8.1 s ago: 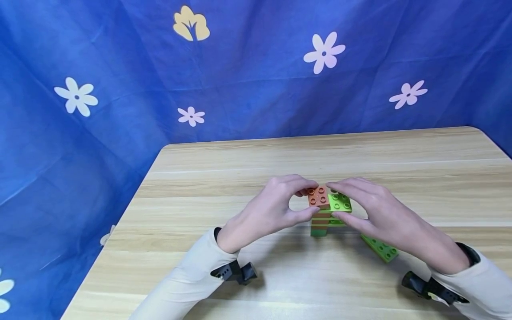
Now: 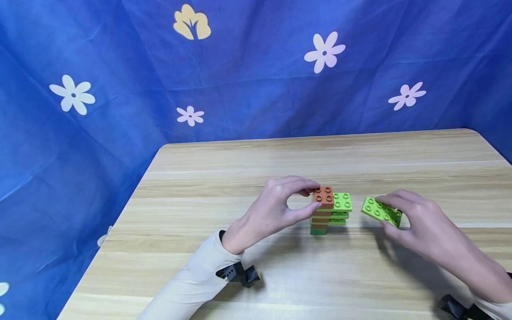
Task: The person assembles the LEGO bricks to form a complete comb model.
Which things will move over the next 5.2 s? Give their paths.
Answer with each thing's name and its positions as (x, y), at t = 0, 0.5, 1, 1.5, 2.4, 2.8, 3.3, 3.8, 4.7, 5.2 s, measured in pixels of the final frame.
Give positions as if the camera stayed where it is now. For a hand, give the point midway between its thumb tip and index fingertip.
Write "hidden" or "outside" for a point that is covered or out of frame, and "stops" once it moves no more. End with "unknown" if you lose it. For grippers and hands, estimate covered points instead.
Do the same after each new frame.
lime green LEGO plate: (382, 212) (382, 195) (373, 190) (358, 189) (340, 190) (339, 189) (336, 193) stops
right hand: (368, 211) (367, 195) (357, 190) (343, 189) (325, 191) (323, 190) (323, 193) stops

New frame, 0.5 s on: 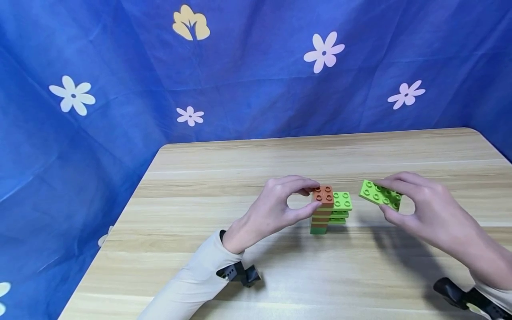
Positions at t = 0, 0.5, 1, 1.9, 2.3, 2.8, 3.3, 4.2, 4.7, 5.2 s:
lime green LEGO plate: (381, 196) (371, 190) (356, 190) (338, 191) (337, 190) (334, 194) stops
right hand: (366, 196) (356, 191) (342, 190) (323, 192) (322, 191) (322, 194) (324, 195) stops

